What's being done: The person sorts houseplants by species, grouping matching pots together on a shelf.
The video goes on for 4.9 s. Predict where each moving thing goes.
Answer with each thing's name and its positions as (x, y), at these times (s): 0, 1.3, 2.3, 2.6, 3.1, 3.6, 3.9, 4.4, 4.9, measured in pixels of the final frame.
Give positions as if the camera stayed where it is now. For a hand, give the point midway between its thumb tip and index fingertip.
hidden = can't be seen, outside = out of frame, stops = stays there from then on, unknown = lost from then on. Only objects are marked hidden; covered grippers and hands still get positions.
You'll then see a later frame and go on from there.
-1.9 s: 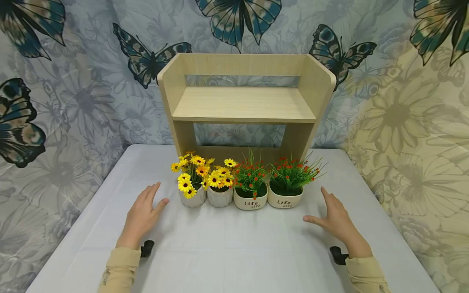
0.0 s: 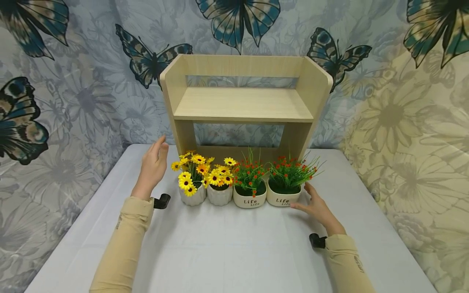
red-flowered plant in oval cream "Life" pot: (284, 186) (284, 186) (285, 186) (285, 187) (287, 188) (299, 183) (301, 174) (293, 159) (275, 139)
left hand: (171, 139) (177, 122) (176, 115) (176, 114) unknown
right hand: (306, 193) (297, 191) (297, 191) (297, 191) (300, 193) (311, 188) (312, 180) (305, 164) (288, 147)

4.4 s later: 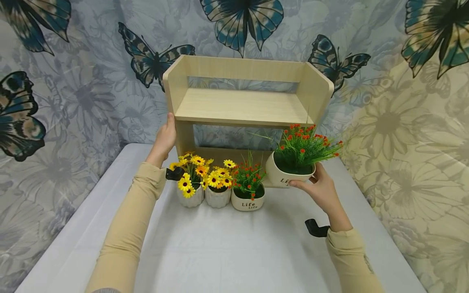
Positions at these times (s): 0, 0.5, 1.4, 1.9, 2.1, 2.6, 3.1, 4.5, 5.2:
red-flowered plant in oval cream "Life" pot: (294, 162) (277, 142) (255, 102) (236, 90) (230, 87) (221, 82) (218, 85) stops
right hand: (305, 168) (289, 151) (267, 112) (248, 100) (242, 97) (234, 90) (231, 91) (244, 98) (264, 126)

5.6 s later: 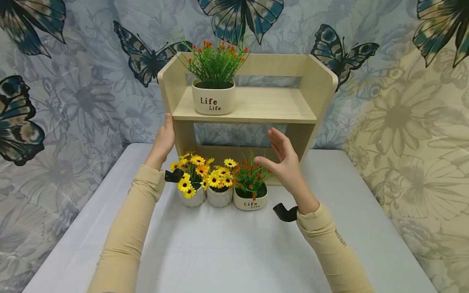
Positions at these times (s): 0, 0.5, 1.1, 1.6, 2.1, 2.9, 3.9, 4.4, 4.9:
red-flowered plant in oval cream "Life" pot: (251, 190) (251, 190) (251, 190) (251, 190) (251, 190) (251, 191) (251, 191) (257, 190) (264, 185)
right hand: (271, 144) (277, 166) (277, 192) (278, 193) (272, 191) (265, 192) (264, 192) (268, 192) (275, 188)

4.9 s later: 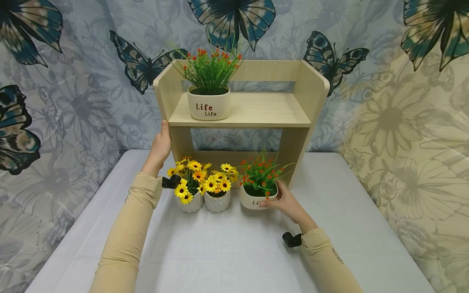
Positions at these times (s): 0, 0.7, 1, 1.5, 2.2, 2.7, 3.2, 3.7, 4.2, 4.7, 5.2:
red-flowered plant in oval cream "Life" pot: (260, 188) (267, 177) (270, 172) (270, 165) (270, 140) (275, 115) (280, 100) (277, 94) (276, 90) (271, 88) (270, 90)
right hand: (272, 191) (279, 179) (282, 174) (281, 167) (282, 141) (285, 122) (293, 105) (291, 97) (291, 92) (286, 90) (283, 92)

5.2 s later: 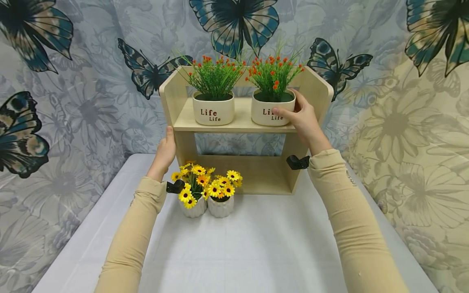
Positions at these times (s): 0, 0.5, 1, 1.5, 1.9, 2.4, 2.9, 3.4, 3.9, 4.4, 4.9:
right hand: (286, 97) (286, 98) (285, 99) (285, 99) (285, 99) (295, 99) (304, 110) (308, 130) (296, 159) (279, 183) (255, 196)

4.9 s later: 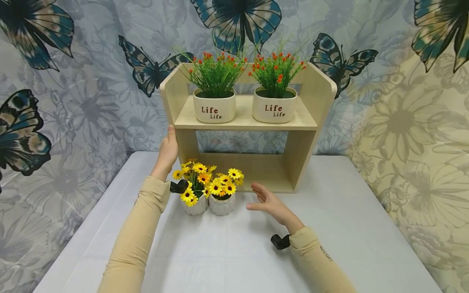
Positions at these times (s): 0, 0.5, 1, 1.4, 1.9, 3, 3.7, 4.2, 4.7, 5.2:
yellow daisies in round white pot: (222, 195) (222, 195) (222, 195) (222, 195) (222, 196) (222, 195) (222, 194) (230, 181) (226, 175) (223, 175)
right hand: (256, 195) (243, 198) (238, 197) (234, 197) (228, 195) (227, 193) (227, 192) (234, 181) (231, 174) (231, 173)

